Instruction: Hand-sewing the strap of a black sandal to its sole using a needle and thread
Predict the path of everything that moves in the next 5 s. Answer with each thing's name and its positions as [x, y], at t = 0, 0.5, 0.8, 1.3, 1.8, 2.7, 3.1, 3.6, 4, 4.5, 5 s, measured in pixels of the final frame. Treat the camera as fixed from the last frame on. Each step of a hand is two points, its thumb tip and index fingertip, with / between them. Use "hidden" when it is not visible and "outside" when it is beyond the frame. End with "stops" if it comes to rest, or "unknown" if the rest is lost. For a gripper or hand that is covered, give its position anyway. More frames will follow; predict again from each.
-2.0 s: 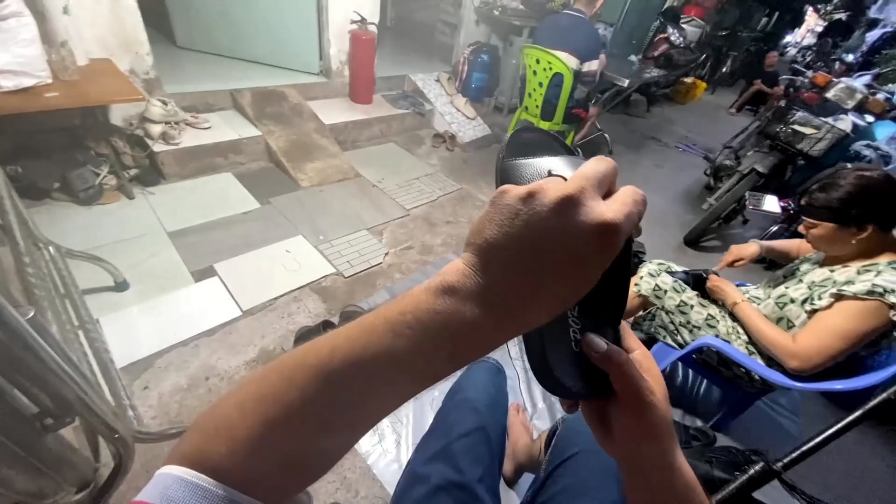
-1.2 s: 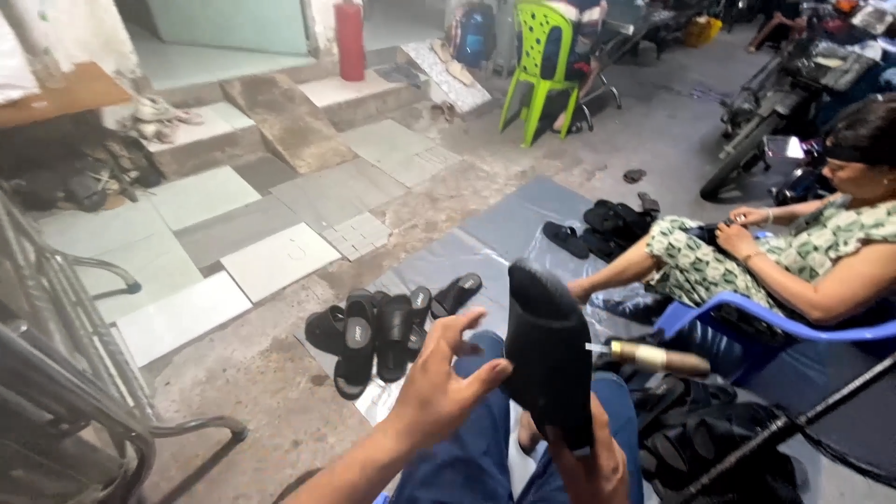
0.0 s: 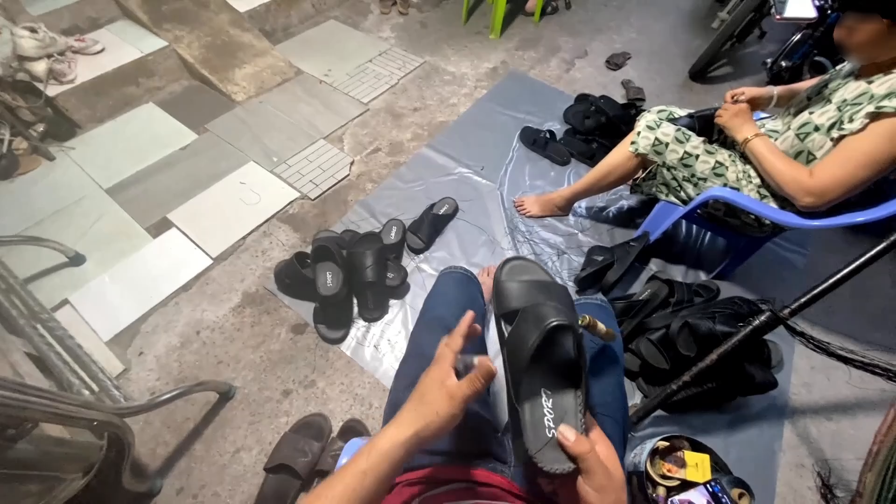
black cross-strap sandal: [540, 361] [479, 334] [501, 330] [516, 336] [522, 339] [532, 414] [533, 406] [538, 394] [538, 394] [537, 410] [523, 413]
wooden-handled sewing awl: [594, 326] hidden hidden hidden [585, 309] hidden hidden [621, 397] [621, 397] [621, 397] [578, 396]
left hand: [491, 367]/[469, 317] [469, 378]/[456, 327] [490, 378]/[480, 318] [505, 385]/[493, 322] [498, 394]/[495, 321] [475, 452]/[475, 420] [510, 459]/[517, 451] [465, 460]/[468, 397] [496, 469]/[493, 398] [504, 439]/[518, 418] [519, 446]/[512, 406]
right hand: [568, 435]/[557, 404] [510, 430]/[496, 418] [608, 387]/[589, 375] [591, 396]/[574, 387] [605, 393]/[593, 373] [593, 417]/[579, 388] [582, 411]/[565, 382] [526, 454]/[526, 434] [520, 471]/[524, 454] [566, 455]/[564, 438] [570, 431]/[571, 390]

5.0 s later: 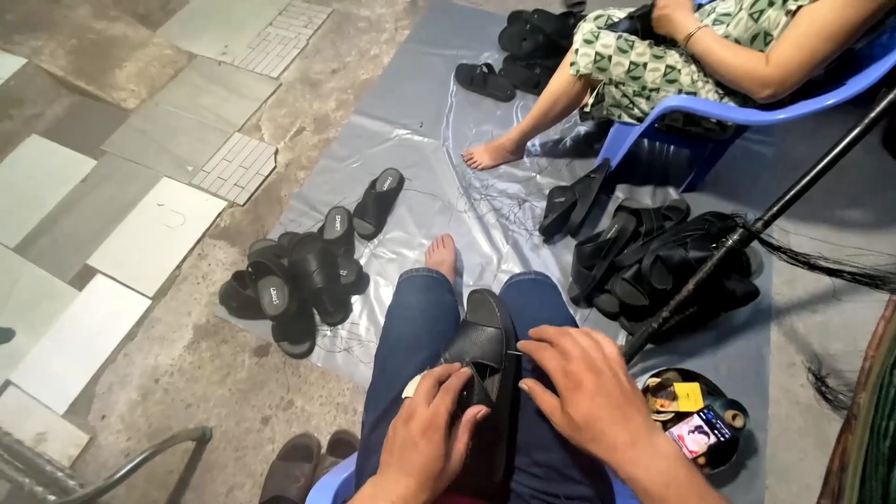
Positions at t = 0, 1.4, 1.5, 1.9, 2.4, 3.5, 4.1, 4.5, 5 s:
black cross-strap sandal: [480, 375] [475, 343] [475, 339] [475, 368] [477, 375] [471, 380] [467, 378] [469, 384] [481, 385]
wooden-handled sewing awl: [529, 353] hidden hidden hidden hidden hidden hidden [517, 334] hidden
left hand: [480, 411]/[467, 372] [495, 382]/[486, 376] [491, 376]/[482, 376] [435, 405]/[437, 401] [474, 375]/[484, 366] [468, 389]/[447, 375] [462, 387]/[448, 378] [454, 407]/[452, 392] [507, 390]/[496, 358]
right hand: [529, 385]/[525, 344] [521, 348]/[512, 340] [520, 346]/[514, 338] [523, 350]/[509, 339] [519, 349]/[512, 344] [500, 359]/[495, 350] [494, 358]/[498, 352] [564, 357]/[524, 331] [565, 385]/[524, 353]

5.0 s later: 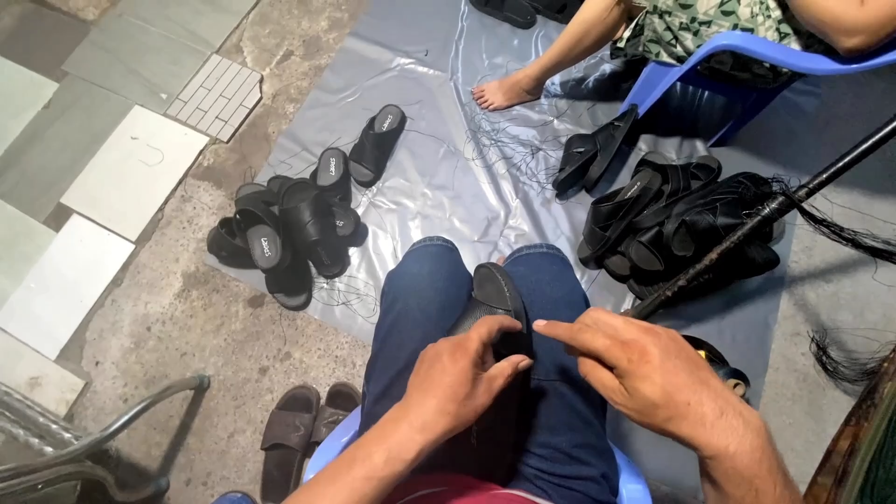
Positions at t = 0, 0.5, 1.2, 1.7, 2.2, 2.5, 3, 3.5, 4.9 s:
black cross-strap sandal: [493, 357] [497, 358] [495, 367] [485, 368] [481, 371] [481, 365] [480, 366] [477, 370] [486, 375]
wooden-handled sewing awl: hidden hidden [580, 360] [792, 348] [566, 359] [563, 342] [563, 353] [568, 356] hidden
left hand: [523, 366]/[512, 331] [528, 368]/[522, 327] [500, 380]/[513, 365] [487, 384]/[500, 370] [452, 398]/[451, 391] [381, 501]/outside [481, 396]/[464, 371] [466, 395]/[485, 390] [433, 349]/[442, 328]
right hand: [588, 365]/[544, 328] [609, 371]/[564, 330] [555, 351]/[557, 355] [844, 276]/[848, 305] [544, 356]/[545, 347] [542, 343]/[535, 336] [533, 352]/[526, 343] [531, 355]/[527, 347] [586, 368]/[556, 336]

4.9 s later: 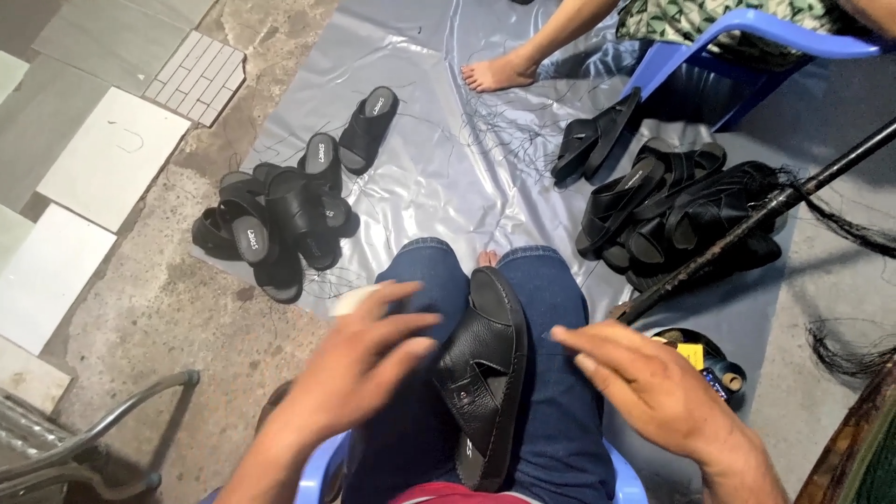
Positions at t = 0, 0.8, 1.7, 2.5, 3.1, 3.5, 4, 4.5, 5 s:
black cross-strap sandal: [483, 375] [486, 368] [489, 372] [478, 389] [468, 374] stops
left hand: [427, 350]/[436, 325] [498, 323]/[493, 329] [502, 326]/[495, 337] [513, 333]/[509, 335] [426, 410]/[431, 391] [445, 437]/[446, 436] [460, 438]/[468, 435] [467, 381]/[440, 360] [468, 376]/[447, 369]
right hand: [586, 367]/[555, 334] [571, 368]/[533, 351] [571, 368]/[534, 353] [524, 360]/[528, 352] [525, 357]/[513, 344] [508, 344]/[513, 339] [516, 347]/[518, 336] [514, 339]/[514, 336] [505, 344]/[504, 341]

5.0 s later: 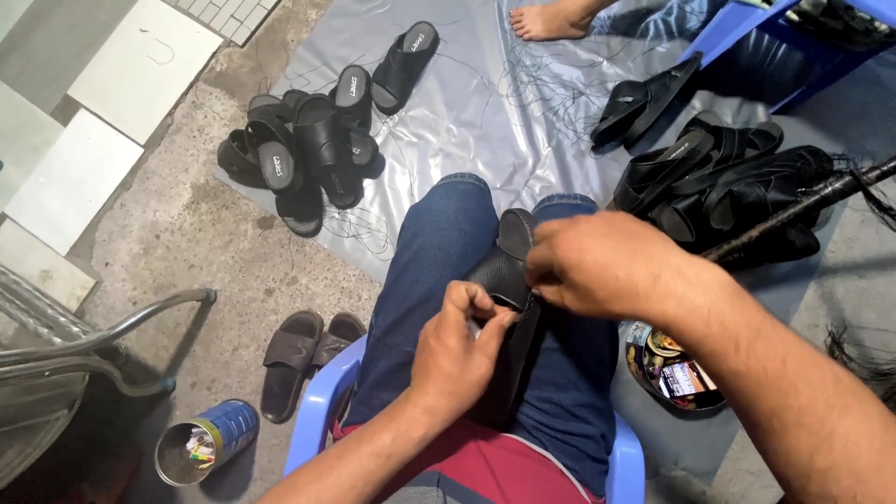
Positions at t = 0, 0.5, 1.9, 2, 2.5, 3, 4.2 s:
black cross-strap sandal: [504, 311] [523, 314] [519, 314] [518, 310] [515, 306] [518, 315] [531, 301]
wooden-handled sewing awl: hidden hidden [598, 314] [598, 300] [600, 300] [611, 311] [580, 288]
left hand: [506, 319]/[485, 309] [529, 328]/[521, 276] [493, 341]/[475, 330] [484, 335]/[479, 325] [512, 361]/[499, 334] [497, 341]/[513, 339] [538, 318]/[549, 250]
right hand: [549, 292]/[548, 289] [652, 305]/[606, 265] [583, 317]/[584, 303] [583, 300]/[582, 286] [572, 301]/[568, 296] [573, 304]/[574, 300] [616, 315]/[580, 292]

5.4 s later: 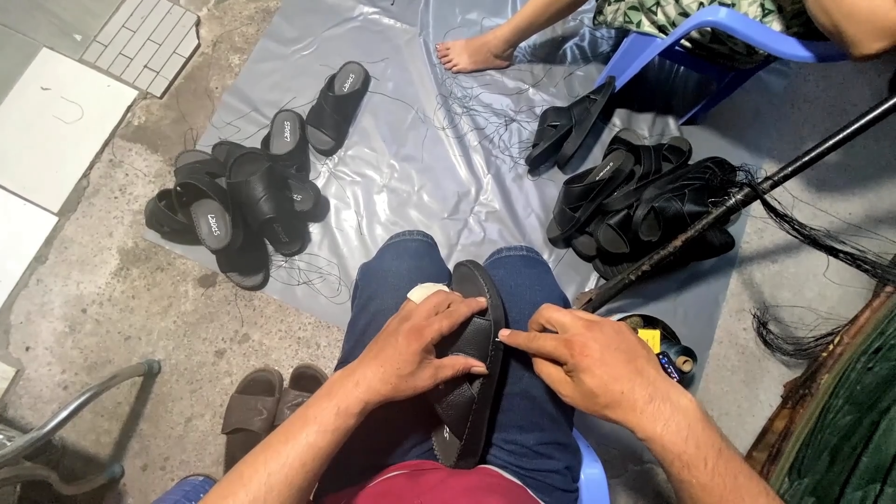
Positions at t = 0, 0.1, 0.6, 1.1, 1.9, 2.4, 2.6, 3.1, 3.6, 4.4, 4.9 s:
black cross-strap sandal: [469, 361] [469, 362] [472, 359] [471, 362] [473, 362] [490, 359] [499, 371] [504, 416] [497, 407] [501, 414] [498, 404]
left hand: [479, 373]/[484, 304] [480, 372]/[484, 305] [490, 371]/[489, 304] [488, 390]/[492, 315] [495, 382]/[495, 313] [487, 386]/[490, 332] [495, 428]/[492, 400] [493, 464]/[497, 438] [508, 459]/[522, 435] [529, 455]/[517, 424] [513, 454]/[526, 429]
right hand: [542, 356]/[509, 339] [540, 355]/[509, 339] [535, 360]/[510, 335] [545, 372]/[513, 348] [539, 365]/[516, 346] [544, 383]/[536, 363] [555, 415]/[547, 392] [567, 438]/[562, 418] [560, 434]/[559, 417] [571, 427]/[566, 401] [565, 425]/[562, 400]

